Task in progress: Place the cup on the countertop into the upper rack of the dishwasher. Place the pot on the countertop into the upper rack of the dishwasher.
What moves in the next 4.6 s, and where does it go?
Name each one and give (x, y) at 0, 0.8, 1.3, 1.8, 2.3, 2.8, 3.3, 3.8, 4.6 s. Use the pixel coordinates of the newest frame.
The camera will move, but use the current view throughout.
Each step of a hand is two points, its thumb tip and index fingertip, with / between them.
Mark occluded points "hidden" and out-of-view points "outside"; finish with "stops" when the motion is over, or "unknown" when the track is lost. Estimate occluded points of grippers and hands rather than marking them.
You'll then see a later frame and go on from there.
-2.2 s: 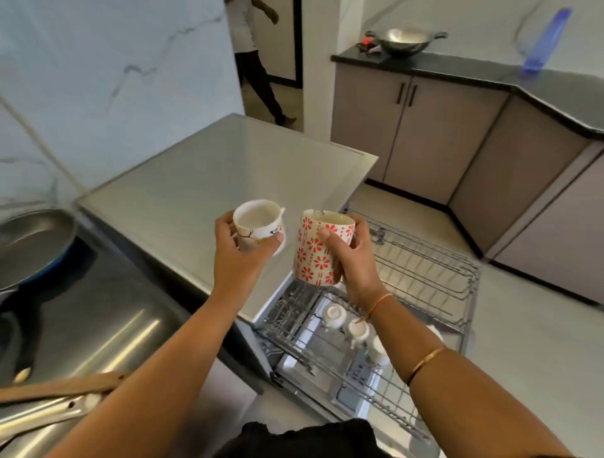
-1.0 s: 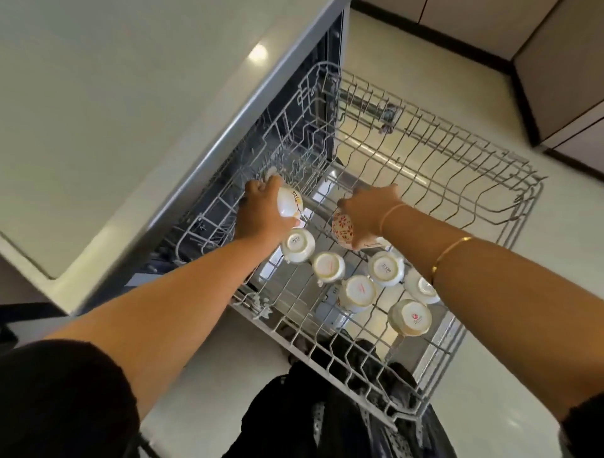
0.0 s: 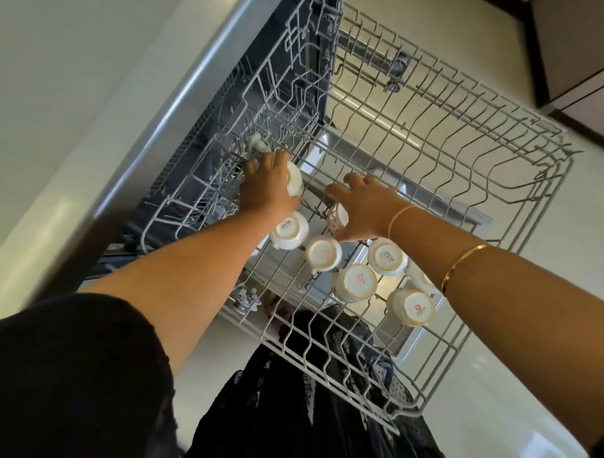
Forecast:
small white cup with dark pattern: (292, 179) (286, 191) (283, 198) stops
left hand: (294, 198)/(285, 160) (310, 204)/(295, 155) (275, 221)/(274, 181) outside unknown
right hand: (330, 241)/(326, 184) (315, 216)/(336, 186) (310, 214)/(309, 168) outside outside outside outside outside outside

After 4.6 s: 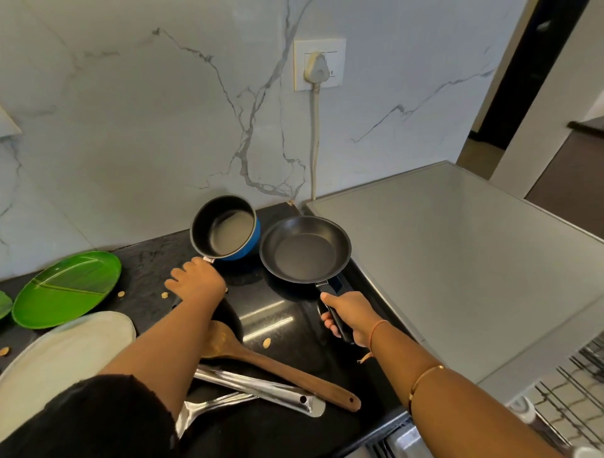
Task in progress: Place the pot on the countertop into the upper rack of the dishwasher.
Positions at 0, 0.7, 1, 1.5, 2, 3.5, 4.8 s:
blue frying pan: (305, 249) (347, 242) (475, 229) outside outside (567, 372) (571, 377)
blue saucepan: (226, 228) (253, 220) (369, 238) outside outside (567, 419) outside
left hand: (212, 282)/(193, 267) (248, 265)/(230, 263) (370, 309)/(348, 313) outside outside outside outside
right hand: (322, 294)/(320, 312) (365, 306)/(368, 317) (498, 326)/(495, 340) outside outside (595, 442)/(591, 408) outside

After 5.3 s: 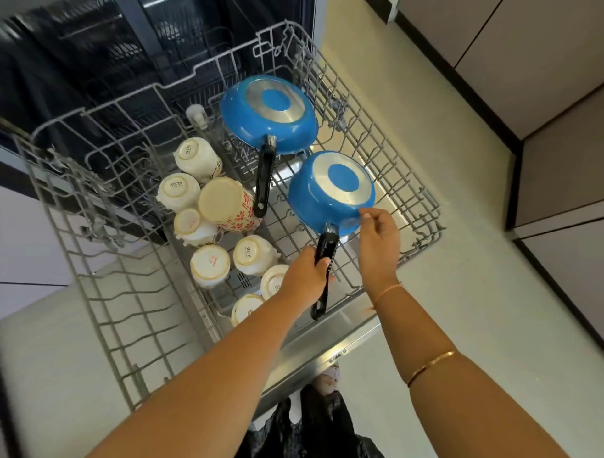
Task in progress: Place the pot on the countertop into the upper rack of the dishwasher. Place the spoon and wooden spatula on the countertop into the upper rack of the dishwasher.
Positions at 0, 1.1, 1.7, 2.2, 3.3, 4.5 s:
blue saucepan: (331, 192) (332, 213) (338, 206) (321, 204) (323, 180) (287, 198)
left hand: (326, 256)/(329, 259) (313, 294)/(301, 303) (314, 283)/(302, 288) (310, 290)/(304, 299) (317, 278)/(311, 258) outside
right hand: (369, 214)/(362, 209) (307, 266)/(353, 211) (319, 255)/(355, 209) (309, 254)/(343, 206) (306, 230)/(348, 183) outside

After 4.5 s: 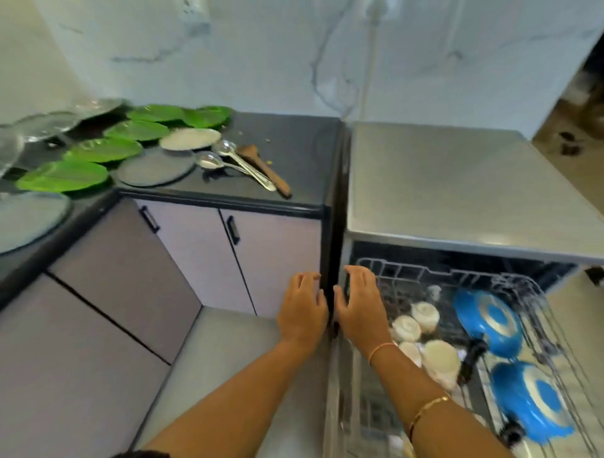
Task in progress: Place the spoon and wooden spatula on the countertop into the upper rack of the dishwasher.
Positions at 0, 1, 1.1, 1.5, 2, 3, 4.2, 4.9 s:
wooden spoon: (264, 169) (264, 169) (264, 169) (273, 180) (289, 165) (404, 289) outside outside
long steel ladle: (243, 163) (243, 163) (243, 163) (247, 168) (263, 167) (314, 261) outside outside
left hand: (320, 289)/(318, 273) (207, 177)/(210, 172) (214, 166)/(217, 162) (233, 154)/(232, 155) (262, 152)/(241, 151) (334, 231)/(341, 236) outside outside
right hand: (338, 288)/(345, 270) (251, 159)/(253, 155) (254, 154)/(258, 152) (258, 160)/(262, 158) (273, 142)/(279, 143) (395, 244)/(391, 247) outside outside

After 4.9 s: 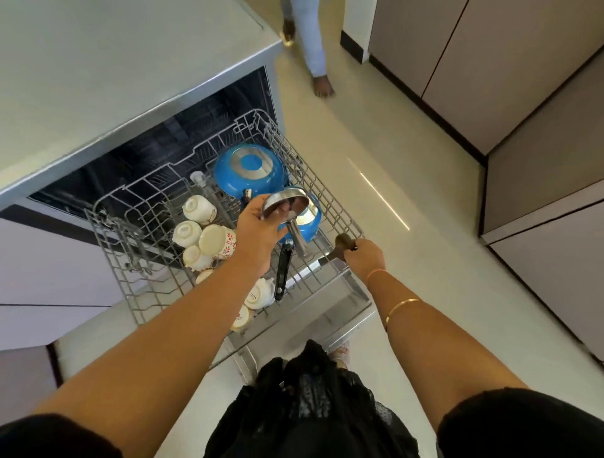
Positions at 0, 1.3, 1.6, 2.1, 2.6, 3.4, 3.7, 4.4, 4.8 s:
long steel ladle: (293, 223) (337, 214) (334, 212) (332, 230) (323, 249) (233, 319) hidden hidden hidden
left hand: (289, 206)/(287, 199) (327, 200)/(340, 191) (329, 196)/(340, 189) (318, 219)/(334, 213) (303, 249)/(317, 235) outside outside outside outside
right hand: (350, 253)/(347, 252) (357, 240)/(351, 247) (352, 239)/(346, 246) (356, 240)/(349, 245) (340, 254)/(331, 244) (26, 312)/(29, 302) outside outside outside

